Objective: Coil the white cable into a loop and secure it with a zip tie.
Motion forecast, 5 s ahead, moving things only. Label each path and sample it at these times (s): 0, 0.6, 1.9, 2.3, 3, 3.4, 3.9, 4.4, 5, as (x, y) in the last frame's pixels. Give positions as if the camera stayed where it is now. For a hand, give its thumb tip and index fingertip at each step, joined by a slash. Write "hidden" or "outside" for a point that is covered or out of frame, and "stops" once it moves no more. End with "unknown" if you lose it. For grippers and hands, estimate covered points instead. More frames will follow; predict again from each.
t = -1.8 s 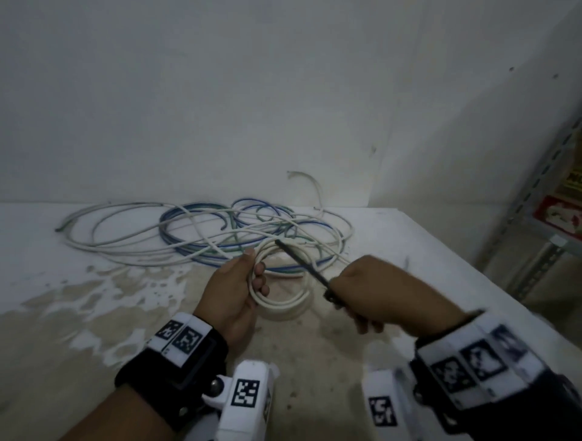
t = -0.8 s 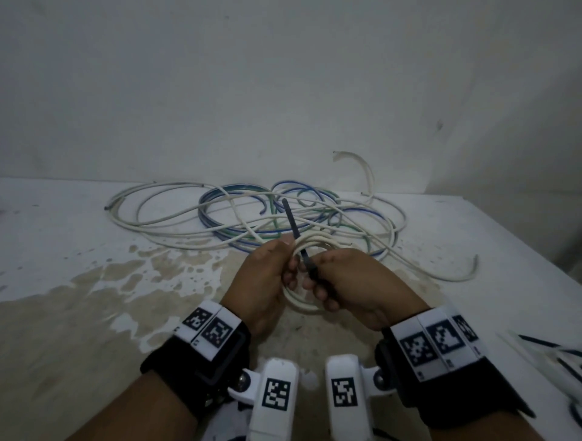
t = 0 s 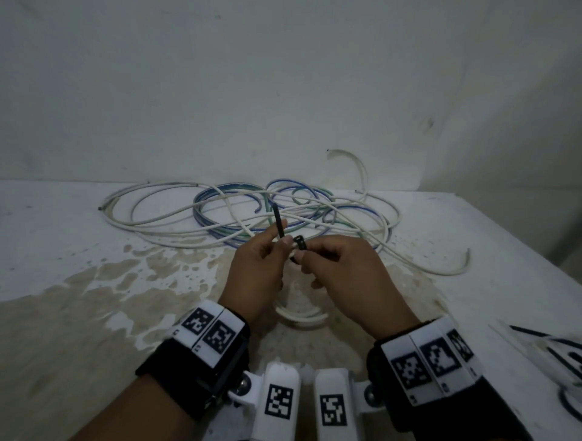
coiled white cable: (305, 289) (308, 291) (314, 299) (312, 300) (313, 302) (312, 302) (315, 303) (314, 302) (319, 292)
black zip tie: (286, 236) (309, 245) (314, 249) (314, 247) (315, 248) (314, 250) (318, 252) (322, 248) (323, 237)
left hand: (286, 235)/(292, 218) (298, 239)/(308, 232) (307, 241)/(317, 236) (305, 242)/(318, 240) (306, 240)/(317, 248) (305, 243)/(318, 239) (310, 244)/(322, 240) (312, 243)/(325, 247) (306, 231)/(318, 243)
right hand: (296, 248)/(290, 255) (323, 231)/(317, 216) (317, 231)/(311, 219) (321, 229)/(315, 226) (318, 230)/(310, 223) (313, 234)/(311, 221) (318, 238)/(314, 239) (316, 233)/(318, 250) (326, 222)/(321, 236)

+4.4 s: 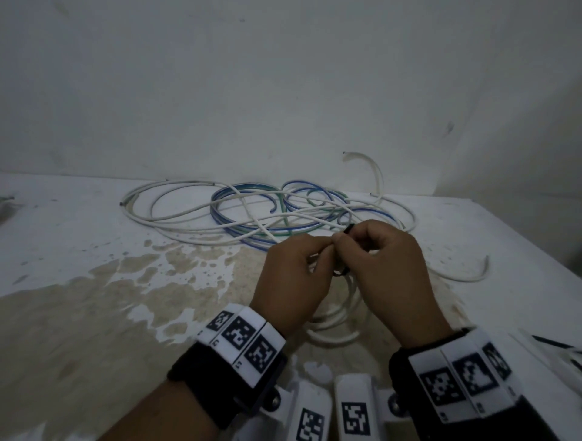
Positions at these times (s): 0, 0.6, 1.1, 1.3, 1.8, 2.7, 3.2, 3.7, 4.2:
coiled white cable: (334, 302) (338, 293) (345, 295) (346, 292) (341, 292) (338, 296) (345, 290) (336, 291) (340, 287)
black zip tie: (343, 248) (343, 238) (357, 238) (357, 235) (343, 239) (338, 245) (346, 242) (340, 236) (349, 235)
left hand: (333, 244)/(345, 248) (326, 231)/(337, 244) (335, 247)/(331, 271) (338, 241)/(340, 254) (331, 234)/(340, 240) (329, 241)/(335, 249) (329, 245)/(334, 246) (333, 245)/(333, 255) (329, 251)/(330, 245)
right hand: (337, 233)/(339, 251) (347, 223)/(342, 236) (350, 232)/(362, 251) (352, 229)/(365, 249) (340, 226)/(337, 235) (345, 230)/(337, 227) (348, 234)/(338, 230) (343, 232)/(335, 229) (341, 240)/(335, 240)

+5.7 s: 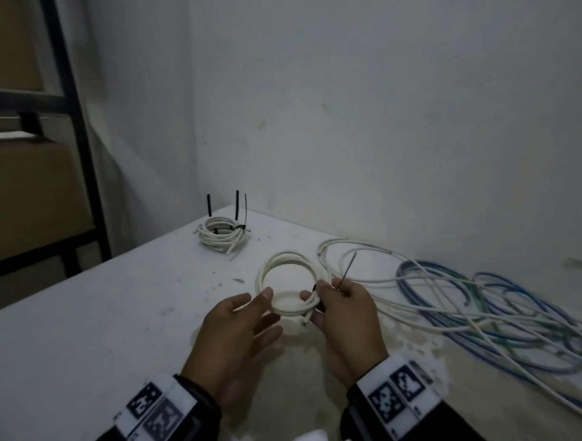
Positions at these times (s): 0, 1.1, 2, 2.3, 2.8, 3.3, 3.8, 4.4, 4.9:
coiled white cable: (289, 283) (213, 214) (221, 221) stops
black zip tie: (338, 282) (227, 216) (224, 223) (224, 221) stops
long white cable: (482, 338) (482, 338) (482, 338) (482, 338) (482, 338) (482, 338) (510, 356) (549, 281) outside
left hand: (270, 288)/(266, 292) (197, 219)/(201, 220) (220, 231)/(207, 227) (223, 233)/(210, 229) (219, 232)/(193, 206) (294, 260)/(298, 266) (428, 327)/(438, 332) (419, 327)/(427, 330) (448, 303)/(410, 259)
right hand: (316, 282)/(317, 280) (289, 256)/(286, 256) (297, 268)/(291, 270) (297, 268)/(291, 270) (298, 270)/(293, 272) (355, 282)/(349, 286) (522, 350)/(544, 377) (558, 279)/(555, 290) outside

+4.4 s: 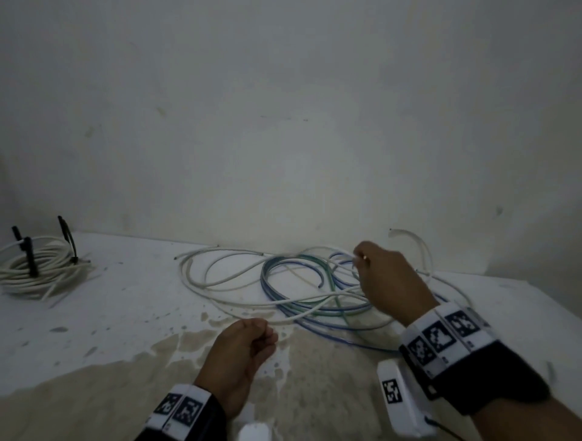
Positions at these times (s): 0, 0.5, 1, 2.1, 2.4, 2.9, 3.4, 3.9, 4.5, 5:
long white cable: (356, 256) (386, 113) (423, 106) (376, 282) (361, 314) (328, 314) (307, 265) (259, 216) (221, 329) (233, 282)
left hand: (263, 326)/(268, 327) (276, 298)/(245, 262) (282, 237)/(298, 253) (318, 293)/(325, 304) (306, 291)/(315, 294) (325, 301)/(343, 304) (264, 305)/(276, 340) (186, 252)/(206, 257) (183, 253)/(206, 262) (204, 300)/(224, 314)
right hand: (356, 254)/(357, 264) (429, 94)/(410, 101) (487, 133)/(471, 125) (472, 259)/(464, 262) (416, 307)/(397, 313) (350, 307)/(325, 284) (342, 248)/(338, 248) (315, 260)/(316, 275) (253, 336)/(228, 328) (246, 280)/(270, 282)

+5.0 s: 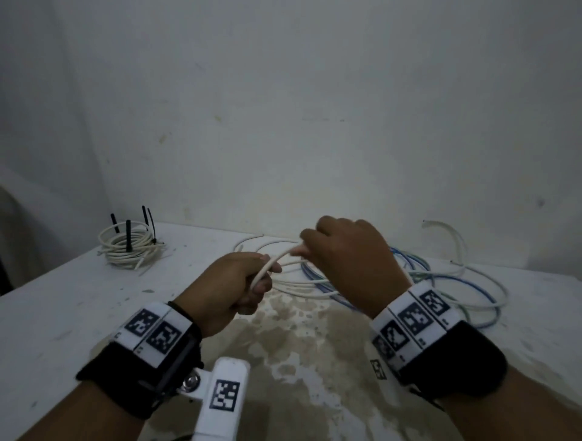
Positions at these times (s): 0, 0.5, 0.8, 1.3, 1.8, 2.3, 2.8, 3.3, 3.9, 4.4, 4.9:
long white cable: (282, 256) (264, 260) (248, 255) (192, 258) (214, 273) (256, 298) (258, 303) (282, 272) (296, 268) (379, 132) (451, 251)
left hand: (264, 263)/(279, 274) (236, 234)/(259, 252) (218, 222)/(227, 239) (161, 220)/(170, 239) (198, 228)/(214, 253) (252, 250)/(254, 289) (255, 246)/(269, 280) (249, 237)/(266, 247) (283, 225)/(289, 229) (374, 247)/(419, 296) (352, 257)/(364, 259)
right hand: (296, 248)/(314, 251) (318, 234)/(325, 238) (326, 252)/(321, 250) (307, 309)/(303, 305) (267, 318)/(276, 320) (255, 260)/(276, 267) (278, 259)/(272, 266) (295, 228)/(287, 249) (286, 225)/(271, 229) (414, 81)/(395, 99) (496, 242)/(486, 262)

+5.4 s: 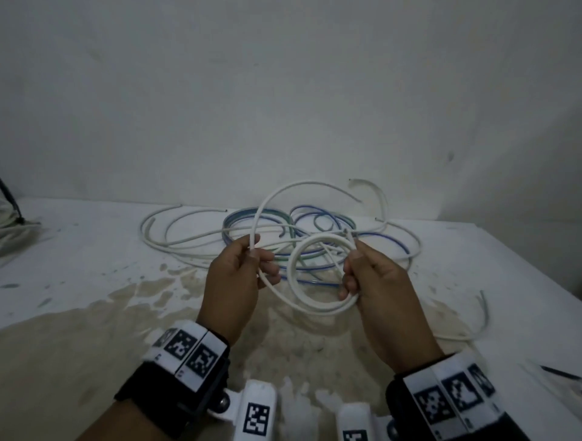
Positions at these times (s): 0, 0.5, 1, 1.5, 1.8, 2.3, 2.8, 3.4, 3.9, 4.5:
long white cable: (316, 266) (311, 298) (313, 312) (309, 309) (296, 294) (299, 287) (313, 328) (315, 314) (312, 305) (401, 312)
left hand: (253, 249)/(264, 237) (275, 263)/(293, 252) (305, 276)/(321, 275) (293, 269)/(307, 277) (268, 256)/(284, 264) (266, 259)/(279, 262) (306, 269)/(315, 293) (291, 264)/(306, 290) (290, 257)/(300, 271) (386, 252)/(398, 270)
right hand: (351, 250)/(337, 248) (326, 269)/(318, 269) (314, 280)/(301, 279) (340, 261)/(342, 248) (328, 269)/(320, 278) (330, 263)/(312, 251) (317, 281)/(299, 281) (324, 270)/(312, 273) (327, 264)/(311, 256) (421, 259)/(403, 254)

